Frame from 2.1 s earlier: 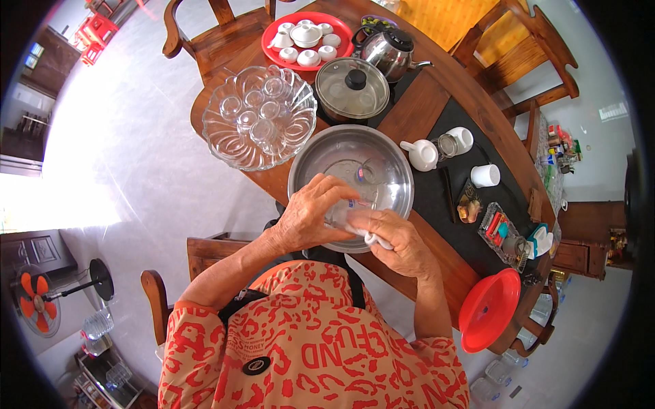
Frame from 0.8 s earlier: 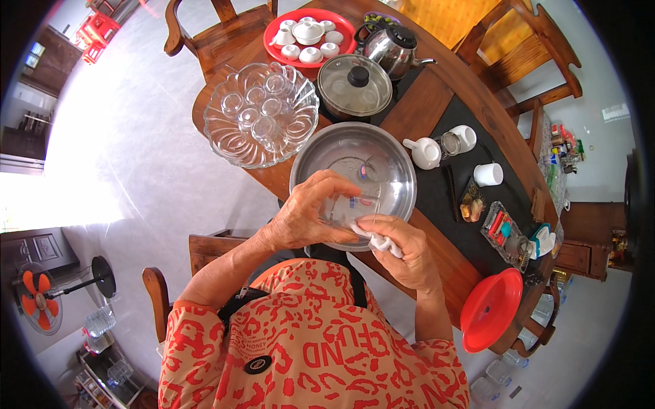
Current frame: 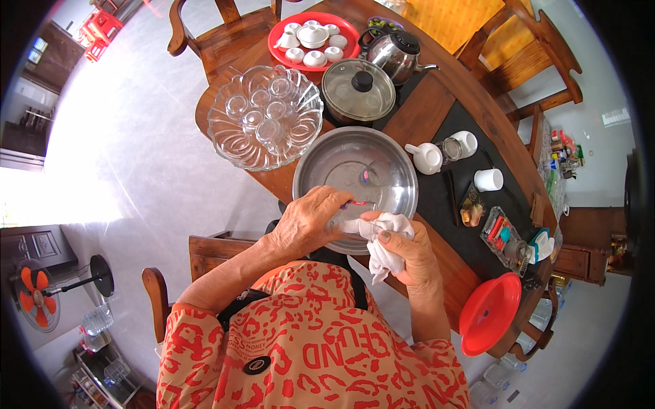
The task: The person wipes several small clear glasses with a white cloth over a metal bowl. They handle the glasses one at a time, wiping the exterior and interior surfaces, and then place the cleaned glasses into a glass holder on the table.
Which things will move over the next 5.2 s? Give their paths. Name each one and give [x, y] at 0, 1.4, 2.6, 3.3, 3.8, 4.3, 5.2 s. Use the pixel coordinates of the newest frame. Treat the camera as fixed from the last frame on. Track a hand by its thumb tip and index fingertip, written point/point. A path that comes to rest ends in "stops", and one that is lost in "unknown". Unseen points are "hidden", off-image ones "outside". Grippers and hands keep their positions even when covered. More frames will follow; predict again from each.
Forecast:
small clear glass with red and blue logo: [355, 223] [353, 222] [355, 233] [359, 219] [360, 212] [359, 196] [358, 192]
white cloth: [388, 243] [387, 257] [363, 229] [374, 228] [366, 239] [406, 201] [376, 196]
left hand: [347, 231]/[348, 200] [348, 246]/[358, 209] [347, 244]/[358, 215] [363, 239]/[362, 198] [353, 227]/[357, 190] [365, 217]/[362, 187] [345, 181]/[367, 183]
right hand: [379, 238]/[364, 223] [390, 265]/[376, 240] [365, 243]/[349, 234] [368, 234]/[372, 226] [363, 232]/[364, 225] [398, 200]/[406, 185] [363, 209]/[380, 186]

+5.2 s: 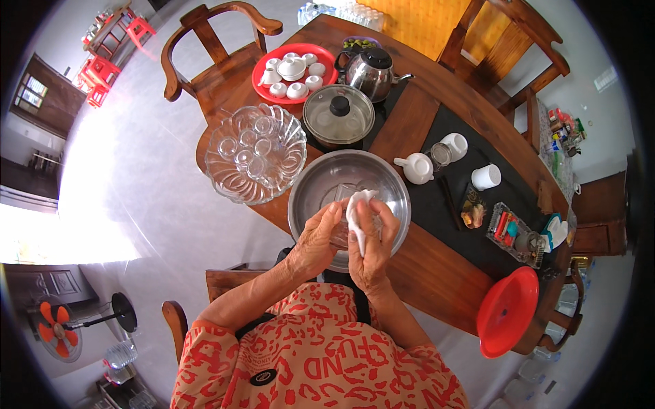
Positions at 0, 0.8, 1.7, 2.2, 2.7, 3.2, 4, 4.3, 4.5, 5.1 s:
small clear glass with red and blue logo: [346, 213] [337, 214] [352, 216] [361, 211] [356, 208] [341, 211] [347, 218] [344, 229] [344, 220] [345, 226]
white cloth: [358, 215] [357, 215] [368, 239] [374, 234] [374, 229] [359, 233] [367, 228] [360, 229] [362, 213] [353, 228]
left hand: [331, 204]/[355, 203] [309, 191]/[348, 189] [325, 192]/[364, 192] [337, 191]/[360, 180] [358, 195]/[357, 176] [331, 192]/[346, 179] [347, 221]/[335, 203] [343, 233]/[342, 234] [348, 235]/[349, 234] [339, 243]/[347, 236]
right hand: [350, 229]/[360, 204] [349, 224]/[359, 198] [366, 251]/[379, 226] [368, 242]/[381, 217] [361, 237]/[377, 205] [355, 243]/[363, 210] [348, 239]/[371, 199] [350, 240]/[359, 212] [356, 228]/[360, 200] [346, 231]/[345, 210]

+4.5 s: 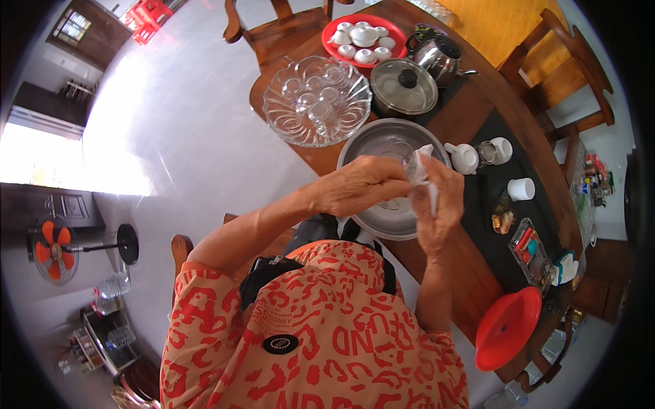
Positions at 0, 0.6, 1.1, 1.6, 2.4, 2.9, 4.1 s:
small clear glass with red and blue logo: [403, 176] [401, 183] [395, 200] [394, 199] [400, 213] [404, 220] [412, 196]
white cloth: [422, 174] [410, 186] [411, 204] [411, 198] [415, 207] [420, 193] [435, 205]
left hand: [406, 189]/[403, 192] [392, 199]/[398, 195] [395, 230]/[399, 224] [397, 217]/[395, 214] [393, 232]/[396, 228] [393, 241]/[393, 236] [408, 198]/[413, 199]
right hand: [413, 186]/[422, 161] [402, 188]/[408, 166] [402, 202]/[407, 185] [405, 197]/[412, 178] [411, 203]/[414, 190] [416, 190]/[402, 192] [433, 202]/[433, 182]

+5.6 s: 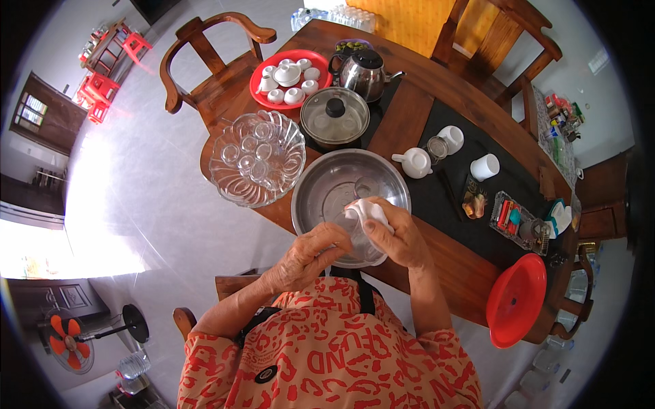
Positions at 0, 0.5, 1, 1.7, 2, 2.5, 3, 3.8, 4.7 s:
small clear glass with red and blue logo: [360, 241] [365, 248] [348, 206] [342, 209] [343, 207] [344, 210] [333, 207] [358, 218] [343, 204]
white cloth: [370, 214] [378, 227] [375, 216] [363, 207] [368, 217] [364, 222] [354, 222] [382, 219] [357, 216]
left hand: [343, 255]/[348, 249] [348, 270]/[354, 264] [359, 229]/[341, 185] [359, 224]/[350, 182] [355, 226]/[343, 176] [335, 208]/[335, 176] [332, 207]/[335, 178] [370, 254]/[365, 195] [345, 233]/[336, 182]
right hand: [365, 226]/[357, 213] [370, 239]/[354, 215] [350, 238]/[363, 203] [363, 211]/[358, 183] [371, 208]/[358, 204] [360, 225]/[363, 202] [352, 224]/[354, 195] [371, 225]/[376, 200] [351, 236]/[350, 207]

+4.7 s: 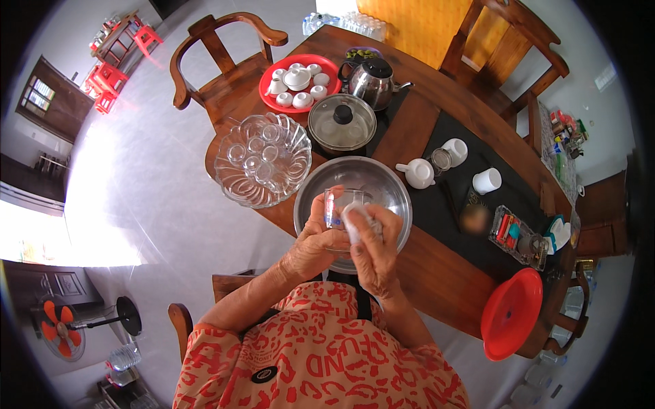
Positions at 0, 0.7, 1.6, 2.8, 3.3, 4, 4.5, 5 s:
small clear glass with red and blue logo: [346, 210] [344, 212] [342, 215] [339, 213] [335, 207] [333, 213] [339, 222] [339, 215]
white cloth: [359, 222] [354, 222] [364, 208] [359, 209] [350, 222] [351, 222] [350, 211] [360, 210]
left hand: [346, 238]/[339, 188] [336, 243]/[342, 191] [337, 233]/[341, 194] [334, 227]/[337, 189] [329, 216]/[332, 188] [337, 232]/[340, 191] [350, 251]/[341, 189] [349, 241]/[350, 196]
right hand: [352, 242]/[353, 213] [351, 236]/[347, 212] [365, 216]/[366, 194] [355, 227]/[360, 201] [342, 236]/[342, 212] [348, 240]/[347, 215] [361, 214]/[346, 204] [365, 222]/[362, 199]

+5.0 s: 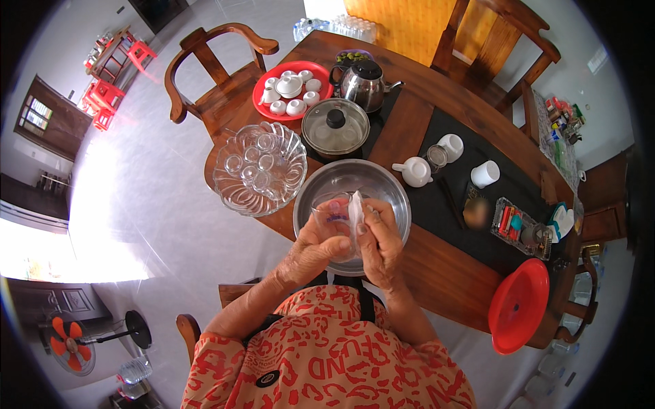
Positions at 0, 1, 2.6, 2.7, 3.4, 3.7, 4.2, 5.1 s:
small clear glass with red and blue logo: [336, 219] [348, 232] [349, 231] [349, 231] [348, 233] [350, 233] [346, 219] [337, 216]
white cloth: [356, 213] [370, 239] [359, 214] [360, 217] [375, 238] [370, 257] [366, 216] [354, 254]
left hand: [347, 244]/[345, 199] [349, 248]/[353, 211] [341, 247]/[341, 202] [340, 247]/[340, 199] [347, 249]/[343, 208] [342, 241]/[342, 212] [337, 218]/[353, 206] [332, 214]/[345, 201]
right hand: [361, 224]/[357, 202] [373, 253]/[361, 244] [363, 231]/[355, 219] [361, 236]/[352, 224] [366, 226]/[359, 219] [366, 231]/[356, 236] [359, 230]/[359, 206] [347, 266]/[338, 250]

